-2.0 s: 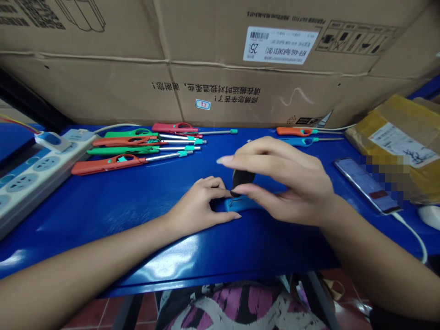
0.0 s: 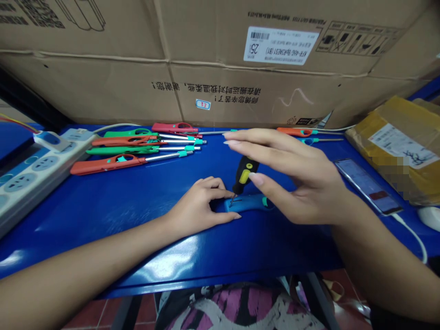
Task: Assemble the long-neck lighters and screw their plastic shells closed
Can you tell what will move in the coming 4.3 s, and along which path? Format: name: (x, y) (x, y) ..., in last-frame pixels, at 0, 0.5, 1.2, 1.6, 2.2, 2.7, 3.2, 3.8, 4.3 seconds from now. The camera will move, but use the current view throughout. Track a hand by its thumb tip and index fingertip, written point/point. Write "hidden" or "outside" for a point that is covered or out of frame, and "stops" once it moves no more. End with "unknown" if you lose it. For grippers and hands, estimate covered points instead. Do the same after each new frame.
black and yellow screwdriver: (245, 174) (247, 175) (239, 186) (277, 141) (252, 163) stops
blue long-neck lighter: (250, 203) (248, 202) (246, 205) (237, 210) (235, 181) (227, 183) (235, 197) (234, 194) (232, 190)
left hand: (240, 216)/(238, 199) (239, 214)/(238, 199) (238, 212)/(238, 199) (211, 217)/(219, 196) (219, 185)/(211, 194) (220, 192)/(216, 196) (232, 206)/(229, 207) (232, 202)/(232, 202) (228, 197)/(229, 202)
right hand: (250, 180)/(225, 155) (249, 186)/(224, 162) (249, 192)/(227, 175) (286, 146)/(301, 125) (276, 164)/(267, 160) (275, 179)/(267, 180) (249, 206)/(241, 202) (250, 197)/(252, 201) (251, 195)/(247, 195)

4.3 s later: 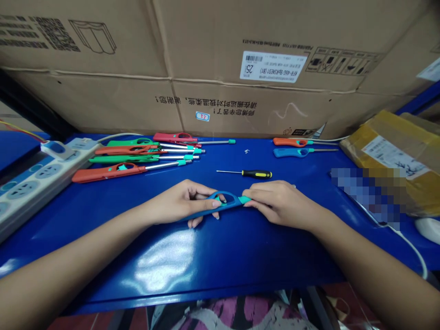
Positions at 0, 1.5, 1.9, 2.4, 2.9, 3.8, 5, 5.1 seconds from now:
blue long-neck lighter: (227, 200) (298, 159) (297, 159) (304, 159) stops
orange lighter body shell: (113, 172) (113, 172) (113, 172) (126, 178) (138, 183) (196, 205) (228, 220) (228, 220)
orange lighter shell cover: hidden hidden hidden hidden hidden hidden (223, 195) (226, 182)
left hand: (224, 206)/(226, 211) (144, 174)/(148, 158) (138, 175)/(147, 167) unknown
right hand: (247, 204)/(243, 204) (298, 161)/(300, 159) (297, 160)/(302, 162) (264, 172)/(257, 168) (262, 182)/(259, 180) (251, 192)/(245, 178) (248, 196)/(253, 194) (252, 219)/(258, 206)

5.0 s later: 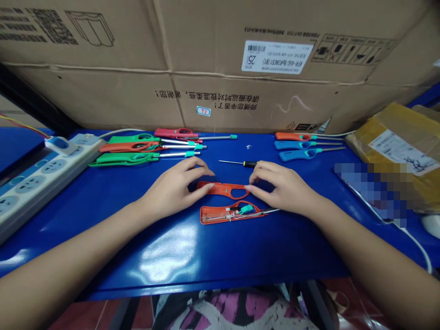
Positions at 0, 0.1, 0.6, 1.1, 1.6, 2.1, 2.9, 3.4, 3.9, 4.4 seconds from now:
orange lighter body shell: (229, 214) (229, 215) (227, 195) (230, 193) (230, 189) (233, 189) (230, 210) (230, 212) stops
orange lighter shell cover: (223, 190) (226, 178) stops
teal lighter trigger: (247, 209) (247, 210) (248, 203) (243, 200) (239, 193) (236, 194) (239, 191) (249, 185) hidden hidden
left hand: (213, 187)/(216, 179) (216, 210)/(216, 194) (212, 198)/(221, 190) (208, 196)/(213, 191) (211, 196)/(212, 195) (208, 198)/(215, 192) (215, 220)/(217, 212) (217, 220)/(218, 204) (211, 192)/(212, 187) (211, 190)/(213, 186)
right hand: (248, 192)/(254, 189) (253, 214)/(259, 201) (257, 196)/(260, 200) (257, 196)/(255, 194) (257, 192)/(258, 193) (263, 190)/(263, 191) (248, 194)/(243, 192) (253, 185)/(254, 187) (255, 190)/(252, 188) (251, 187)/(253, 188)

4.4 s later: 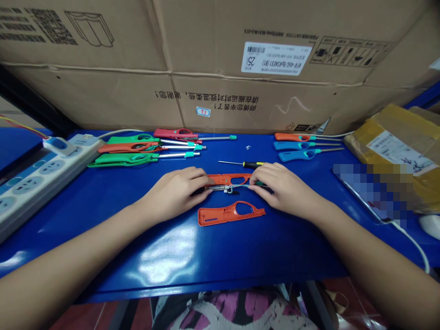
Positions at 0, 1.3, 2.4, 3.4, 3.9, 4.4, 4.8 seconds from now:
lighter fuel tank and metal neck assembly: (235, 188) (239, 196) (235, 200) (234, 213) (234, 215) (236, 213) (239, 209)
left hand: (211, 191)/(213, 187) (213, 196)/(217, 191) (221, 207)/(228, 200) (215, 221)/(216, 215) (215, 224)/(217, 213) (220, 217)/(224, 216) (220, 217)/(223, 217)
right hand: (250, 187)/(253, 189) (261, 195)/(262, 196) (240, 207)/(233, 197) (230, 218)/(230, 216) (228, 226)/(227, 213) (239, 213)/(241, 211) (242, 203)/(244, 204)

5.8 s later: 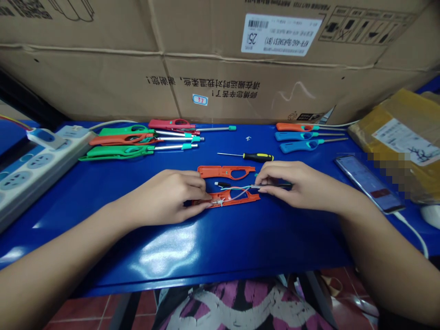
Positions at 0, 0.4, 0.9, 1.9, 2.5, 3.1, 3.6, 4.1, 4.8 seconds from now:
lighter fuel tank and metal neck assembly: (243, 191) (242, 197) (241, 195) (238, 195) (232, 195) (231, 195) (230, 198) stops
left hand: (210, 204)/(216, 204) (210, 204)/(219, 203) (210, 205)/(218, 203) (212, 194)/(213, 190) (219, 187)/(222, 186) (221, 192)/(224, 191) (220, 202)/(224, 196) (219, 203)/(223, 195) (210, 195)/(218, 191)
right hand: (262, 190)/(260, 191) (264, 195)/(263, 200) (262, 189)/(259, 196) (250, 193)/(250, 193) (236, 190)/(230, 183) (231, 191)/(226, 190) (233, 194)/(226, 195) (236, 196)/(229, 193) (242, 206)/(238, 201)

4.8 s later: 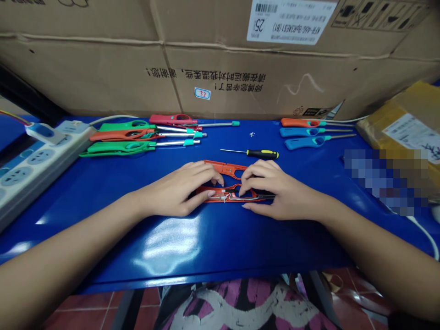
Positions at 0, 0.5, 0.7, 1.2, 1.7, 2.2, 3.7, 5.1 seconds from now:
left hand: (213, 192)/(221, 189) (197, 191)/(204, 192) (201, 196)/(203, 197) (203, 196)/(208, 195) (202, 201)/(211, 201) (206, 201)/(216, 195) (222, 204)/(231, 192) (222, 205)/(231, 194)
right hand: (246, 204)/(241, 200) (254, 197)/(254, 200) (251, 201)/(252, 201) (249, 202)/(251, 202) (250, 201)/(253, 203) (240, 199)/(244, 197) (236, 199)/(224, 204) (240, 198)/(221, 202)

